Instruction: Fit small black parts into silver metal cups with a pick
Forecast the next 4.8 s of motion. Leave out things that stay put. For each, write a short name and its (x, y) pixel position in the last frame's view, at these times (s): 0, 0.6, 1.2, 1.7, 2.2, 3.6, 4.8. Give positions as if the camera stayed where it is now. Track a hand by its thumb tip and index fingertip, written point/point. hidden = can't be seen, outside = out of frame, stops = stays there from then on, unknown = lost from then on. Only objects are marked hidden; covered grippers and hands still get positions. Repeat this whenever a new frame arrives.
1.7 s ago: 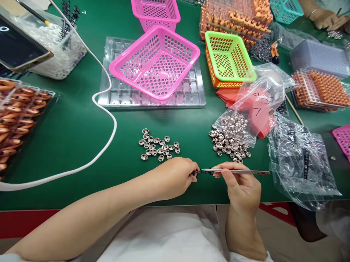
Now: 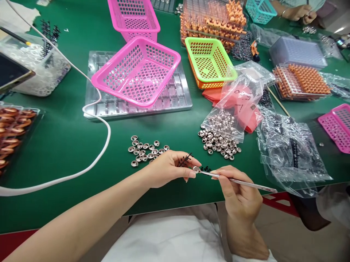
metal tweezer-like pick: (237, 181) (233, 186) (232, 190) (233, 189) (232, 189) (229, 208) (236, 196)
right hand: (221, 177)/(220, 175) (213, 181)/(211, 174) (212, 183)/(212, 175) (213, 182)/(214, 175) (212, 182)/(212, 175) (214, 191)/(208, 188) (215, 188)/(216, 182)

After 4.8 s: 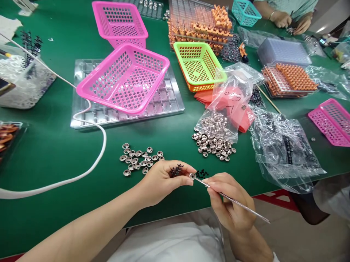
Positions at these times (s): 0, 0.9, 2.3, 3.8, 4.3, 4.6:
metal tweezer-like pick: (231, 199) (239, 189) (232, 185) (233, 183) (225, 180) (225, 180)
black plastic sprue of small parts: (176, 171) (172, 167) (170, 165) (180, 176) stops
silver metal cup: (192, 176) (191, 175) (179, 166) (161, 150) stops
left hand: (194, 182)/(195, 176) (194, 181)/(194, 174) (182, 167)/(182, 167) (190, 177)/(190, 182) (191, 180)/(191, 183) (191, 180)/(190, 183)
right hand: (211, 192)/(210, 187) (220, 184)/(223, 182) (217, 180)/(216, 179) (217, 179)/(217, 178) (212, 179)/(210, 178) (210, 178)/(209, 177)

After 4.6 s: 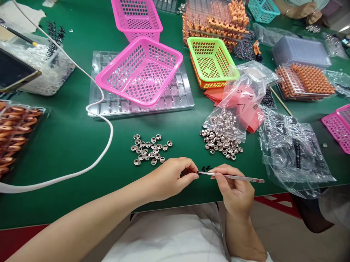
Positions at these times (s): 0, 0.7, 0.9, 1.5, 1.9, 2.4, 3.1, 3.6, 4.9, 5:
metal tweezer-like pick: (231, 177) (232, 181) (233, 186) (246, 173) (255, 171) (260, 172) (239, 181) (230, 181) stops
black plastic sprue of small parts: (186, 172) (185, 169) (184, 169) (182, 166) (200, 153) (194, 157) (185, 163) stops
silver metal cup: hidden hidden hidden hidden hidden (211, 150) (196, 166) stops
left hand: (197, 174)/(196, 177) (197, 173)/(195, 175) (198, 174)/(194, 180) (199, 171)/(193, 172) (205, 157)/(205, 152) (211, 154)/(210, 151) (196, 170)/(198, 167) stops
right hand: (217, 174)/(215, 173) (215, 178)/(215, 174) (216, 181)/(215, 176) (232, 167)/(232, 164) (244, 163)/(242, 160) (246, 164)/(243, 162) (221, 177)/(223, 175) (213, 176)/(213, 171) stops

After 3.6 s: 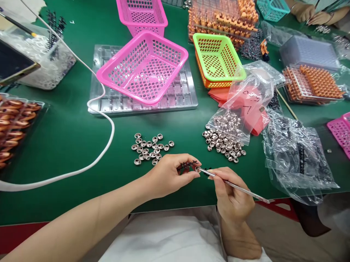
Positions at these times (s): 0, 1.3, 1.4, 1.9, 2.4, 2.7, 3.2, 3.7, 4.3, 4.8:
black plastic sprue of small parts: (187, 166) (187, 166) (187, 165) (185, 163) (185, 159) (186, 160) (182, 157) (182, 159) (183, 160) (183, 162)

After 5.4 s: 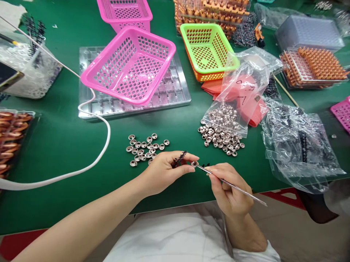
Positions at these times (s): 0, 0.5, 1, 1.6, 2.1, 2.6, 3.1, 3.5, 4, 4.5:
metal tweezer-like pick: (231, 185) (229, 185) (230, 183) (227, 191) (228, 194) (233, 187) (232, 191) stops
right hand: (211, 177)/(213, 172) (210, 177)/(211, 172) (210, 177)/(211, 171) (210, 183)/(208, 176) (210, 185)/(208, 179) (212, 180)/(212, 175) (213, 182)/(213, 178) stops

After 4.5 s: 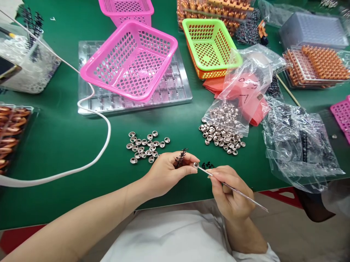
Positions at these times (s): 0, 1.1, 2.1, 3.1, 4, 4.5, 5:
metal tweezer-like pick: (232, 188) (235, 190) (233, 188) (240, 189) (237, 191) stops
right hand: (213, 180)/(214, 176) (215, 182)/(218, 178) (213, 180)/(216, 177) (218, 182)/(221, 177) (215, 183)/(217, 178) stops

